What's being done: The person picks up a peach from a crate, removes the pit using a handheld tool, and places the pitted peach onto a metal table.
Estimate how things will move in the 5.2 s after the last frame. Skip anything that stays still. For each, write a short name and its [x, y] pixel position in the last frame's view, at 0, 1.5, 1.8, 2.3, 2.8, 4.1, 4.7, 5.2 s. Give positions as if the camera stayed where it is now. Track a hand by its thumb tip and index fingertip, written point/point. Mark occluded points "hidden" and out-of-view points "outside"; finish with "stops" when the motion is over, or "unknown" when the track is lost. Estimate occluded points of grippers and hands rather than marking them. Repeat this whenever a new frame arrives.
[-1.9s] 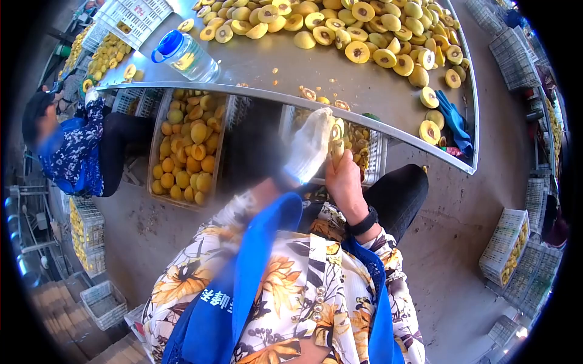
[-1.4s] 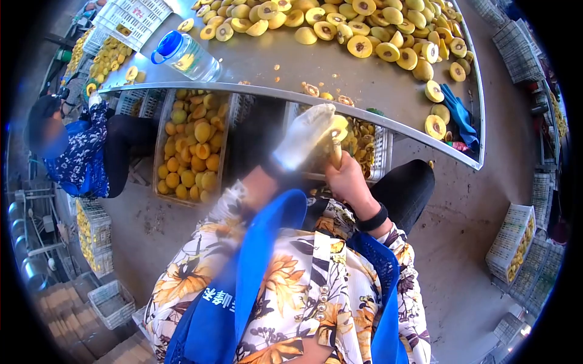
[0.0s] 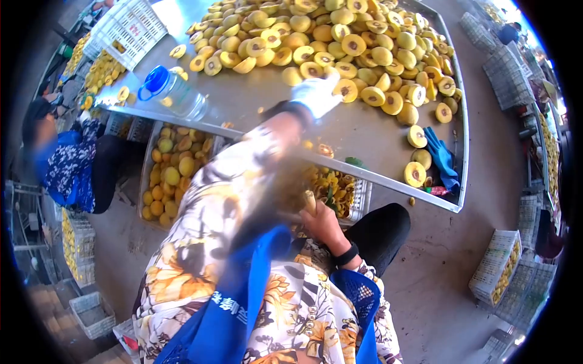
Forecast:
wooden-handled pitting tool: [310, 202] [306, 205] [303, 207] [292, 206] [294, 199] [330, 171] [297, 206] [286, 205]
yellow peach half: [345, 91] [302, 189] [293, 192] [289, 190] hidden hidden hidden hidden
yellow peach half: [291, 76] [291, 76] [291, 76] [291, 76] [291, 76] [308, 165] [295, 178] [297, 178]
left hand: [335, 97]/[327, 84] [300, 162]/[311, 165] [300, 161]/[309, 169] [289, 157]/[298, 169] [209, 112]/[201, 108] [281, 149]/[305, 148] [286, 151]/[303, 173] [283, 157]/[296, 170]
right hand: [302, 213]/[310, 212] [300, 215]/[309, 212] [294, 216]/[295, 211] [284, 223]/[282, 219] [286, 211]/[291, 215] [311, 173]/[310, 174] [291, 216]/[300, 212] [277, 214]/[278, 212]

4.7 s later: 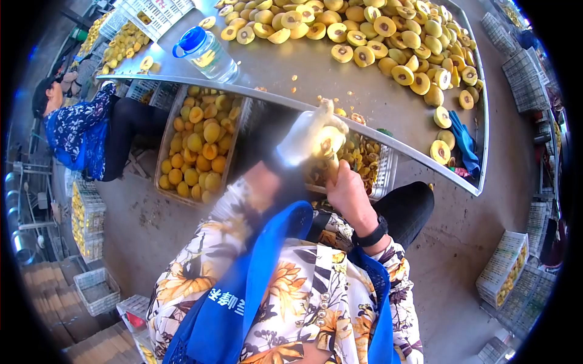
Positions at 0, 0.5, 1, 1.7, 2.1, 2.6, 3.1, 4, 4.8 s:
wooden-handled pitting tool: [332, 167] [322, 165] [314, 158] [323, 158] [366, 157] [339, 128] [324, 153] [313, 158] [292, 152]
yellow peach half: [342, 53] [342, 53] [342, 53] [342, 53] [361, 56] [317, 133] [316, 132] [315, 132] [295, 134]
left hand: [329, 105]/[343, 131] [324, 113]/[334, 129] [309, 106]/[324, 122] [311, 43]/[303, 33] [354, 73]/[355, 62] [304, 109]/[315, 112] [300, 107]/[315, 117] [310, 114]/[315, 121] [295, 112]/[300, 122]
right hand: [327, 176]/[335, 173] [313, 173]/[312, 172] [304, 175]/[304, 174] [316, 171]/[318, 174] [352, 158]/[354, 153] [325, 130]/[334, 129] [314, 160]/[327, 160] [304, 168]/[303, 167] [287, 170]/[284, 166]

